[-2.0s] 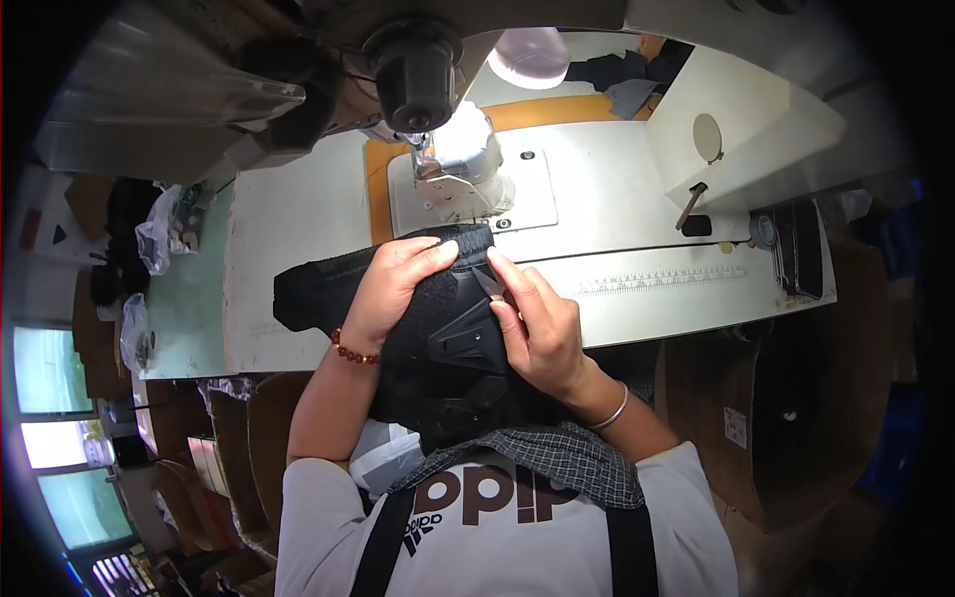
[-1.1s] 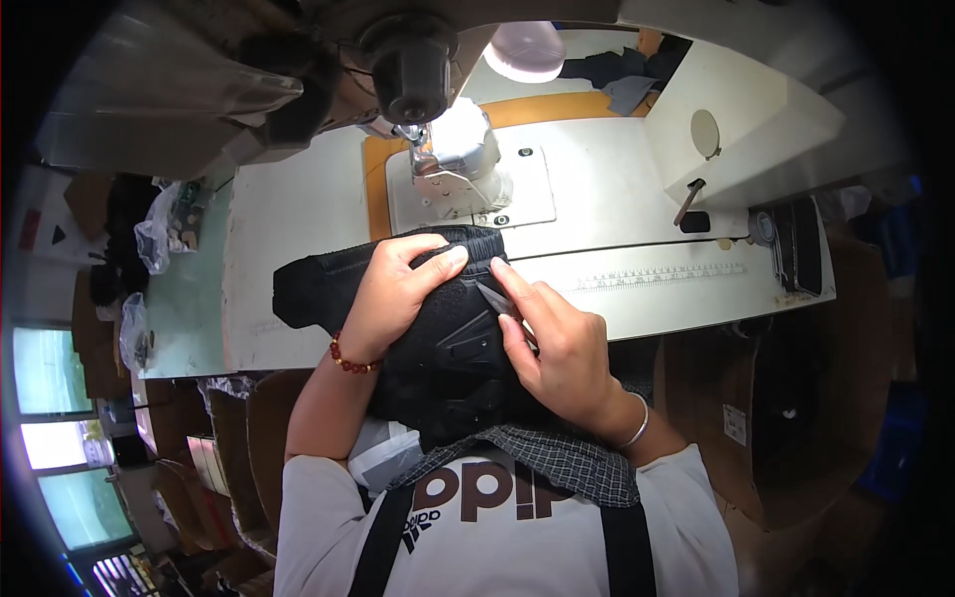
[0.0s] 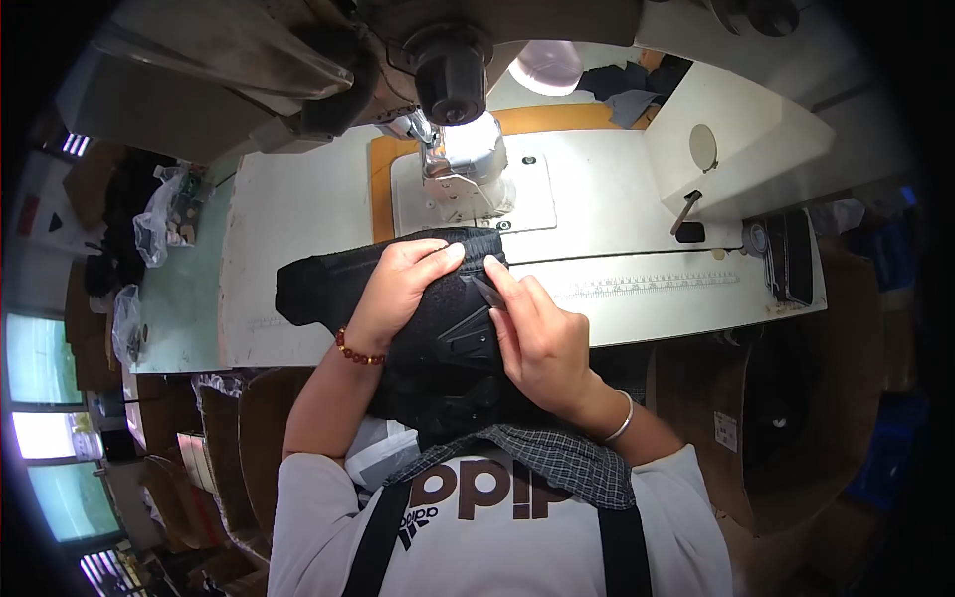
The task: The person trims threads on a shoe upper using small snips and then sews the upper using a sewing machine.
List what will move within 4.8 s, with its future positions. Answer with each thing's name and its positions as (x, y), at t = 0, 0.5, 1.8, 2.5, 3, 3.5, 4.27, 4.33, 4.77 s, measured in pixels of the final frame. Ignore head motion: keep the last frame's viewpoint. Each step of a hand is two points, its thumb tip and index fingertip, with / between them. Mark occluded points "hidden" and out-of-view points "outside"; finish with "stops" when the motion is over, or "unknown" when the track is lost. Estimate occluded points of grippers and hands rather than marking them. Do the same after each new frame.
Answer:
small metal thread snips: (491, 297) (486, 291) (501, 300) (517, 262) (532, 299) (529, 301) (524, 303) (520, 306) (514, 300)
left hand: (456, 253)/(468, 269) (452, 251)/(472, 264) (464, 257)/(472, 274) (466, 259)/(483, 271) (470, 255)/(474, 277) (476, 255)/(473, 273) stops
right hand: (495, 315)/(491, 261) (495, 296)/(498, 253) (513, 323)/(501, 268) (521, 277)/(522, 232) (501, 300)/(506, 267) (491, 328)/(484, 323) (526, 314)/(526, 271) (524, 317)/(522, 269) (521, 316)/(512, 268)

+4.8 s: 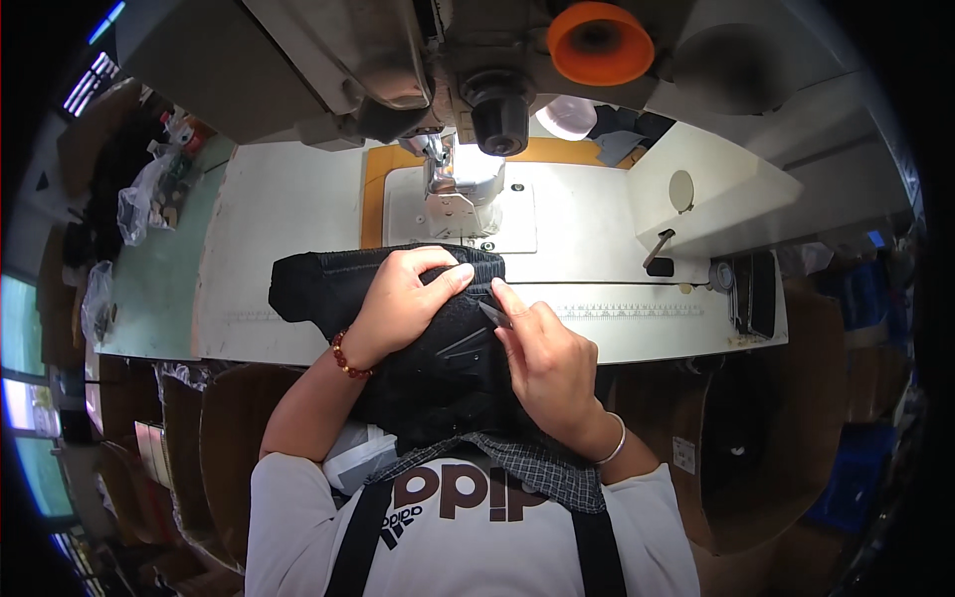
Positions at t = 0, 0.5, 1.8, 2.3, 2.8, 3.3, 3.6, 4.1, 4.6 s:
right hand: (501, 332)/(497, 286) (502, 332)/(496, 285) (499, 334)/(491, 286) (503, 329)/(489, 287) (499, 310)/(494, 274) (501, 325)/(510, 290) stops

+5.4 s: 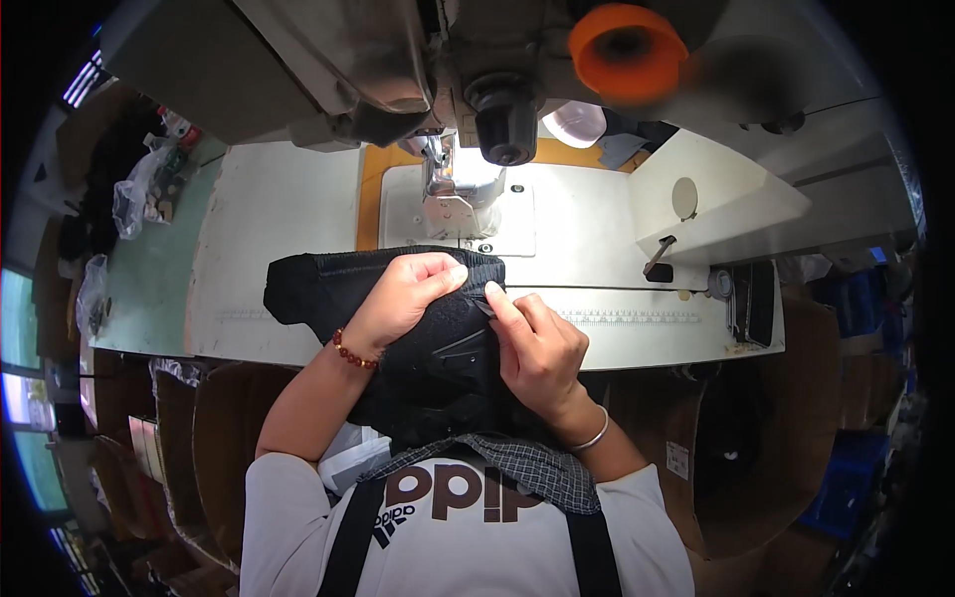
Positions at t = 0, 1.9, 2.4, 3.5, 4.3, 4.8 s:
small metal thread snips: (486, 310) hidden (510, 312) (496, 315) (492, 310) (532, 295)
right hand: (501, 319)/(492, 284) (518, 330)/(501, 291) (506, 320)/(502, 284) (498, 327)/(495, 290) (499, 323)/(492, 290) (522, 304)/(531, 275)

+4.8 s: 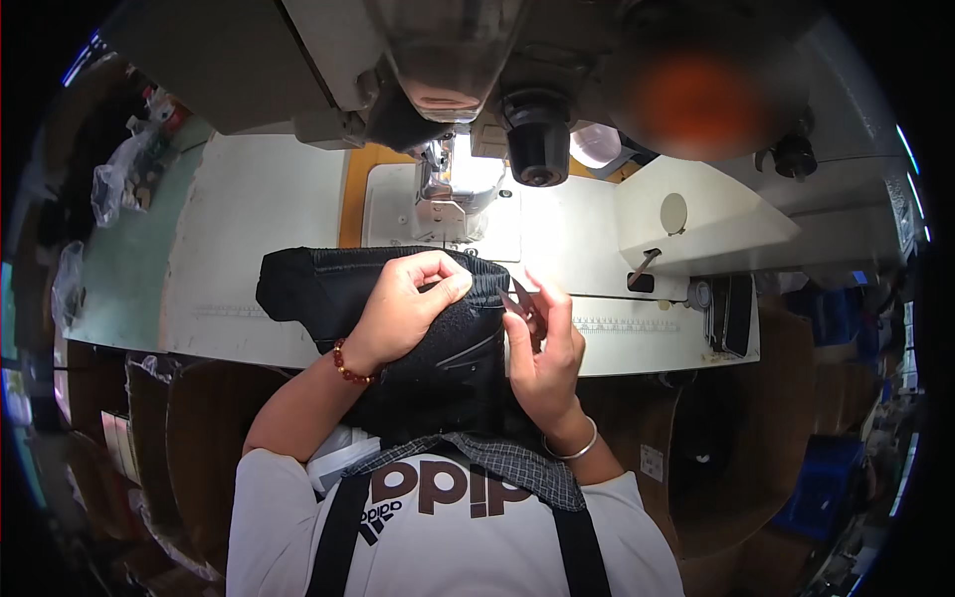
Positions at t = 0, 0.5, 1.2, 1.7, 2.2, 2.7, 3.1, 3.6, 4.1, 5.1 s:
small metal thread snips: (521, 303) (498, 326) (483, 312) (543, 271) (503, 323) (497, 320) (497, 320) (530, 304) (505, 318) (499, 310)
left hand: (465, 280)/(465, 292) (466, 281)/(467, 291) (459, 276)/(459, 290) (460, 276)/(461, 288) (460, 277)/(467, 283) (447, 273)/(454, 282) (445, 272)/(452, 282) (441, 271)/(457, 276) (435, 264)/(461, 270) (441, 271)/(448, 284)
right hand: (510, 311)/(521, 283) (502, 341)/(496, 298) (487, 328)/(486, 290) (535, 289)/(541, 270) (503, 338)/(505, 295) (500, 335)/(503, 292) (493, 334)/(496, 292) (509, 316)/(504, 289) (500, 333)/(512, 291) (500, 329)/(490, 299)

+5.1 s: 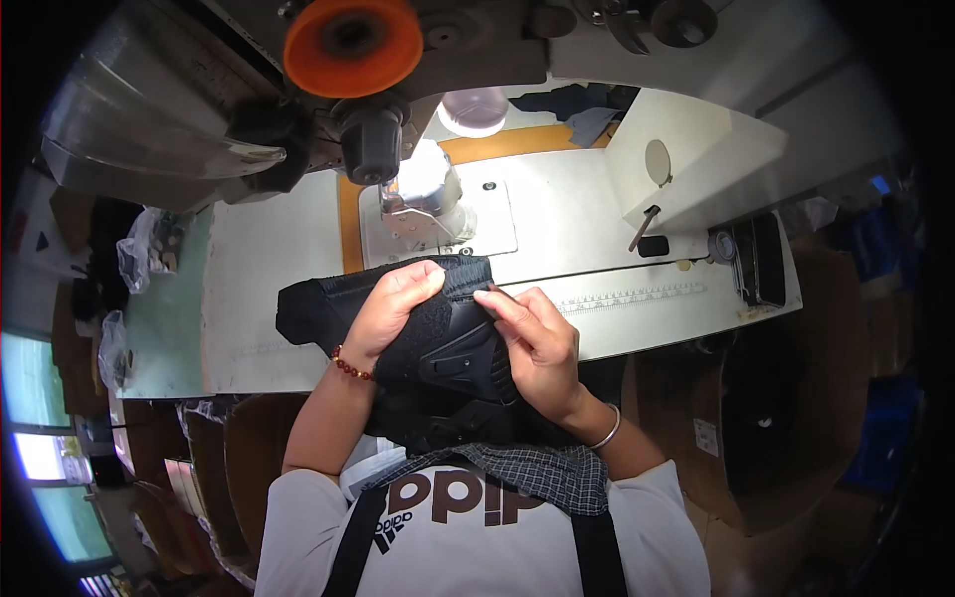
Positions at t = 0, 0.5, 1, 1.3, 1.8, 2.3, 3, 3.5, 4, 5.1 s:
black shoe upper: (425, 354) (426, 353) (420, 357) (426, 358) (427, 356) (431, 356) (428, 362) (428, 370) (380, 379) (271, 312)
small metal thread snips: (497, 303) (498, 316) (499, 323) (509, 327) (516, 306) (531, 310) (503, 307) (530, 261) (449, 312) (330, 406)
left hand: (437, 275)/(447, 287) (436, 275)/(447, 284) (431, 283)/(433, 290) (435, 282)/(440, 292) (438, 277)/(442, 287) (445, 279)/(446, 290) (449, 281)/(449, 287) (461, 315)/(449, 286) (356, 354)/(345, 322) (303, 432)/(302, 444)
right hand: (504, 322)/(483, 294) (503, 329)/(497, 289) (502, 337)/(492, 302) (506, 337)/(488, 308) (510, 331)/(485, 304) (524, 320)/(518, 284) (509, 337)/(474, 308) (500, 291)/(510, 229) (417, 343)/(449, 301) (330, 379)/(322, 370)

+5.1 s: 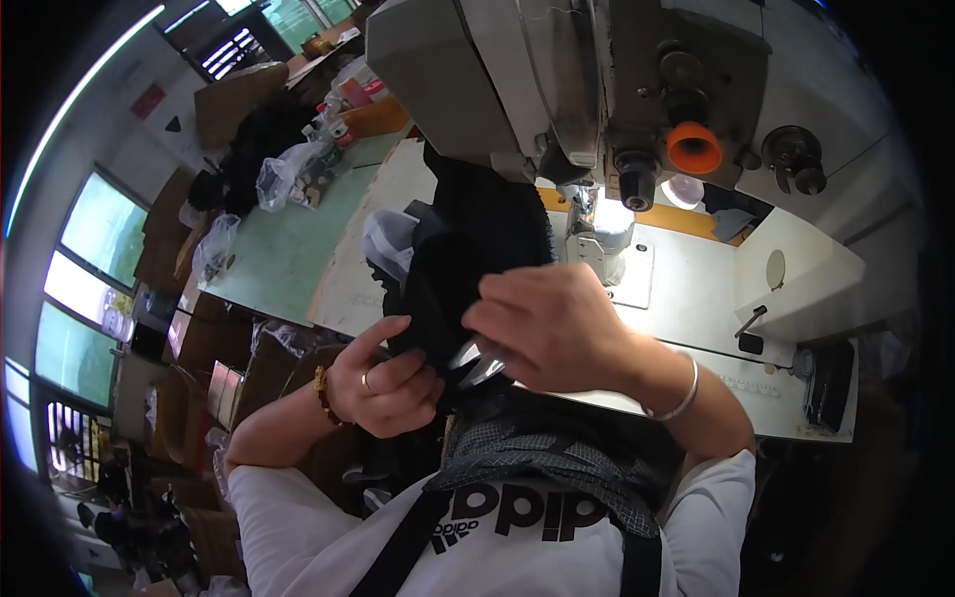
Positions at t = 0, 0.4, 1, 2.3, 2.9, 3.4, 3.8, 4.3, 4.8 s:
black shoe upper: (455, 269) (427, 336) (515, 370) (526, 395) (525, 400) (533, 389) stops
small metal thread snips: (477, 363) (455, 359) (535, 348) (536, 371) (554, 384) (579, 351) (595, 361) (573, 374) (586, 349)
left hand: (425, 380)/(419, 390) (373, 355)/(365, 357) (480, 344)/(479, 348) (492, 367)/(489, 375) (496, 371)/(487, 379) (496, 369)/(488, 379) (493, 374)/(485, 381) (490, 371)/(483, 377) (485, 377)/(477, 385)
right hand: (485, 342)/(488, 330) (442, 379)/(449, 395) (532, 358)/(535, 350) (537, 379)/(543, 362) (525, 389)/(528, 373) (546, 358)/(549, 366) (559, 357)/(557, 339) (536, 385)/(549, 378) (552, 356)/(570, 341)

